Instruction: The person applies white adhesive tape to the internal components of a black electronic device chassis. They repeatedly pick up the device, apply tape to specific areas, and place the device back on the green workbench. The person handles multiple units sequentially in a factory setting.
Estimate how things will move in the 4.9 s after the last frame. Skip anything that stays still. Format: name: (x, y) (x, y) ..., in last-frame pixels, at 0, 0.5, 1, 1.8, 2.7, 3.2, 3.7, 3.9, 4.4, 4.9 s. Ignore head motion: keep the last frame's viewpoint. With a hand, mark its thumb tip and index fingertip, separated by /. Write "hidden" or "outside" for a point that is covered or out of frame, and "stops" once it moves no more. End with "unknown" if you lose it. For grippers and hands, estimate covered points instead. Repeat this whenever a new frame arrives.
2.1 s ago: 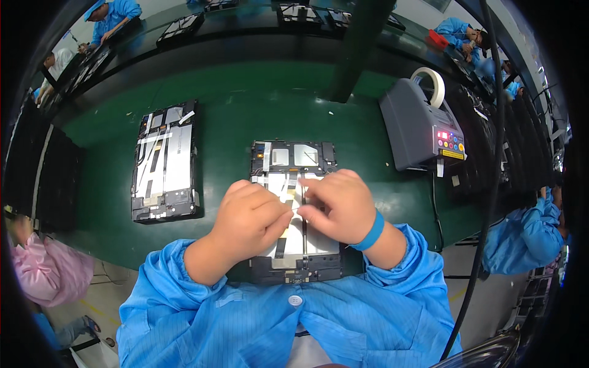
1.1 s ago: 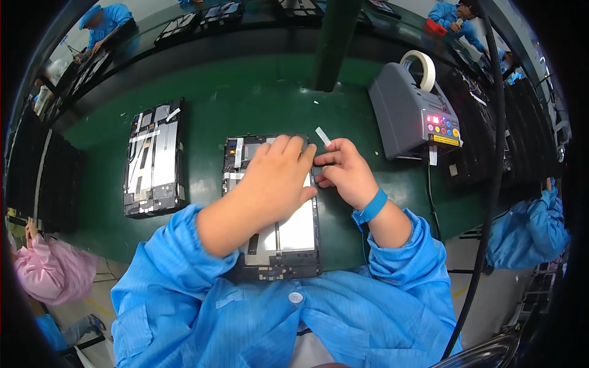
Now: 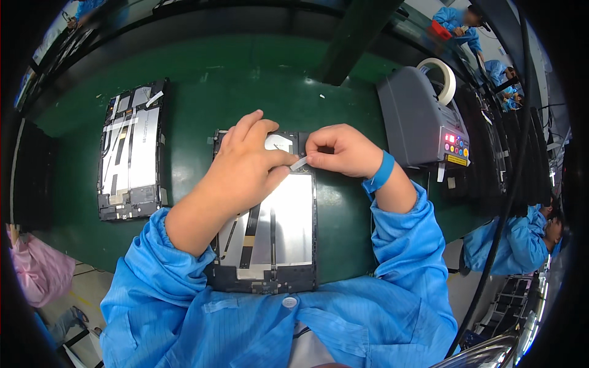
black tablet chassis: (264, 213) (264, 213) (264, 213) (131, 140) (132, 134) (125, 126) stops
stack of black tablet chassis: (480, 143) (480, 143) (480, 143) (480, 143) (480, 143) (480, 143) (474, 155) (469, 150) (465, 148) (467, 172)
black tablet chassis: hidden hidden hidden hidden (491, 139) (491, 139) (488, 140) (483, 139) (479, 138) (479, 166)
short white tape strip: (299, 164) (301, 158) (311, 153) (159, 76) (158, 82) (146, 82) stops
left hand: (280, 172)/(289, 158) (291, 164)/(286, 158) (275, 206)/(264, 148) (127, 221)/(92, 151) (113, 204)/(97, 159) (174, 262)/(158, 166) (450, 228)/(446, 194) (453, 205)/(437, 171) (442, 177)/(425, 156) (448, 206)/(425, 181)
right hand: (309, 159)/(314, 158) (306, 158)/(316, 159) (328, 166)/(341, 152) (152, 164)/(179, 110) (149, 191)/(169, 137) (413, 268)/(446, 205) (480, 195)/(468, 189) (473, 190)/(463, 184) (479, 192)/(462, 186) (482, 218)/(469, 202)

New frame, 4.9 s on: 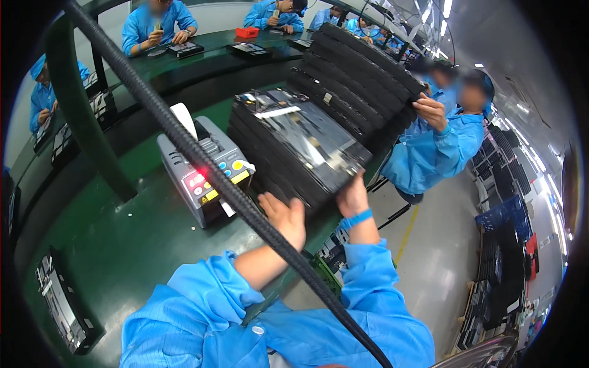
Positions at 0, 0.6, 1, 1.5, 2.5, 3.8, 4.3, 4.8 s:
stack of black tablet chassis: (296, 152) (328, 195) (364, 144) (168, 250) (122, 328) stops
black tablet chassis: (302, 136) (341, 178) (391, 128) (151, 214) (111, 322) stops
long white tape strip: hidden hidden hidden (178, 251) (231, 205) outside (67, 299) (71, 297)
short white tape strip: hidden hidden hidden hidden hidden (91, 342) (43, 258) (47, 270)
left hand: (296, 200)/(266, 194) (304, 211)/(278, 206) (346, 173)/(294, 161) (92, 247)/(134, 218) (102, 335)/(84, 306) outside (76, 309)/(62, 296) (82, 311)/(69, 294)
right hand: (361, 166)/(339, 164) (375, 187)/(361, 185) (412, 166)/(394, 157) (293, 168)/(248, 155) (246, 197)/(241, 207) outside/(99, 356) (71, 289)/(45, 272) (64, 265)/(48, 270)

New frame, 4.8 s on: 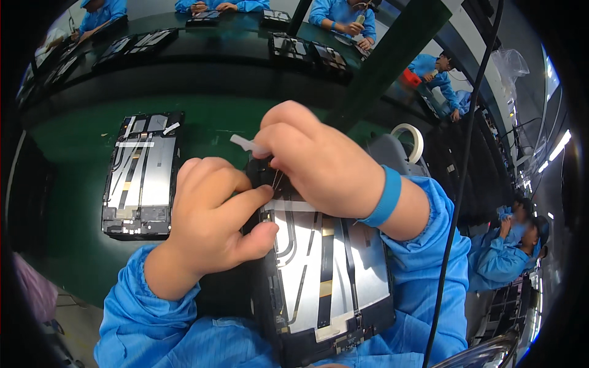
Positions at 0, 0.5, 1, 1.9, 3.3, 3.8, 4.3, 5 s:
short white tape strip: hidden hidden hidden (297, 166) (287, 156) stops
short white tape strip: (245, 144) (242, 135) (252, 132) (270, 126) (286, 98) (305, 178) (398, 207) (374, 130)
left hand: (275, 226)/(263, 194) (272, 226)/(260, 196) (254, 213)/(248, 163) (277, 225)/(270, 175) (281, 223)/(275, 176) (278, 225)/(271, 184) (377, 211)/(376, 203) (341, 205)/(354, 182)
right hand: (282, 161)/(266, 148) (275, 162)/(259, 149) (266, 167)/(262, 145) (276, 181)/(270, 139) (293, 147)/(292, 107) (325, 188)/(301, 180) (391, 211)/(401, 176) (368, 158)/(367, 138)

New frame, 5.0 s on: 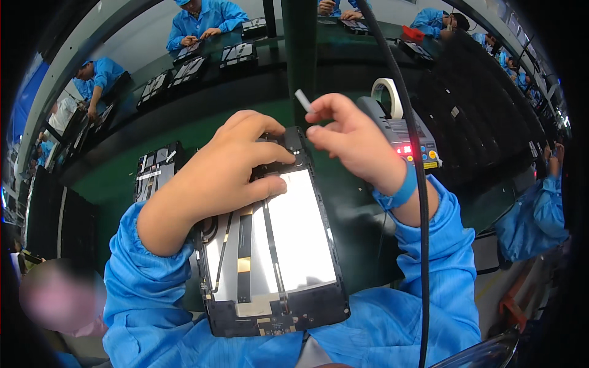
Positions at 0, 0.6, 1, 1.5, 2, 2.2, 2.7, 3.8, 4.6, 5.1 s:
black tablet chassis: (271, 230) (271, 230) (271, 230) (271, 230) (271, 230) (257, 242) (140, 197) (144, 194) stops
long white tape strip: (245, 189) (245, 189) (245, 189) (245, 189) (245, 189) (220, 196) (124, 167) (143, 173) stops
short white tape strip: (219, 159) (219, 159) (219, 159) (219, 159) (219, 159) (196, 171) (116, 149) hidden (130, 163) (130, 163)
short white tape strip: (305, 101) (289, 107) (289, 163) (294, 163) (299, 154) (279, 161) (156, 143) (161, 155) stops
long white tape strip: hidden hidden hidden hidden hidden hidden hidden (398, 193) (233, 240) (237, 200)
short white tape strip: hidden hidden hidden hidden hidden hidden hidden hidden (240, 228) (205, 152)
left hand: (277, 189)/(288, 162) (275, 186)/(282, 157) (267, 165)/(281, 153) (279, 167)/(281, 148) (221, 207)/(198, 159) (194, 258)/(192, 208) (114, 209)/(112, 179) (179, 278)/(179, 260) (229, 266)/(218, 236) (215, 225)/(207, 203)
right hand: (310, 132)/(309, 112) (295, 151)/(293, 117) (298, 156)/(308, 153) (294, 159)/(312, 153) (341, 189)/(342, 161) (311, 274)/(328, 196) (271, 279)/(256, 203) (395, 205)/(386, 217) (236, 248)/(236, 237) (221, 186)/(210, 169)

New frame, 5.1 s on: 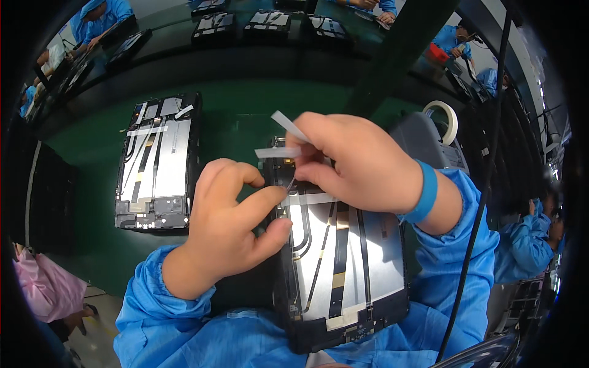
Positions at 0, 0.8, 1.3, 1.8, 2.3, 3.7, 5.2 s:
short white tape strip: (276, 153) (313, 188) (297, 180) (307, 157) (304, 153) hidden hidden
short white tape strip: (290, 126) (313, 164) (311, 130) (316, 126) (333, 134) (395, 121) (351, 158)
left hand: (279, 221)/(279, 193) (286, 221)/(286, 183) (291, 221)/(287, 180) (287, 217)/(288, 183) (290, 219)/(288, 179) (365, 191)/(379, 169) (360, 169)/(357, 151)
right hand: (302, 174)/(297, 151) (312, 181)/(316, 170) (302, 168)/(304, 159) (305, 153)/(316, 155) (329, 170)/(309, 155) (416, 160)/(416, 138) (370, 157)/(378, 156)

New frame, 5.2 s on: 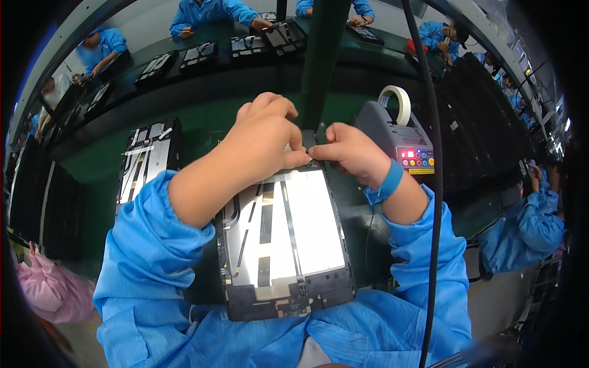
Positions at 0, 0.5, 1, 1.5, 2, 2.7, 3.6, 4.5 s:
black tablet chassis: (283, 224) (277, 224) (148, 167) (149, 164) (136, 167) stops
long white tape strip: hidden (252, 180) (128, 129) (140, 137) (133, 142) stops
short white tape strip: hidden (233, 155) (111, 116) (129, 126) (129, 128) stops
short white tape strip: (308, 156) (313, 155) (183, 98) (176, 120) (162, 124) stops
long white tape strip: hidden (400, 193) (400, 193) (400, 193) (411, 183) (268, 253) (245, 192) (245, 192)
short white tape strip: hidden hidden hidden hidden hidden hidden (215, 158) (233, 176)
short white tape strip: hidden hidden hidden hidden hidden (277, 234) (218, 142) (231, 129)
left hand: (297, 160)/(295, 146) (224, 226)/(206, 189) (111, 178)/(114, 142) (124, 164)/(129, 143) (135, 208)/(138, 180) (260, 263)/(258, 255) (224, 204)/(223, 186) (231, 204)/(231, 181)
right hand: (311, 150)/(324, 148) (333, 262)/(342, 201) (278, 310)/(260, 224) (339, 308)/(328, 260) (417, 179)/(409, 189) (279, 257)/(279, 247) (234, 166)/(229, 152) (239, 168)/(238, 152)

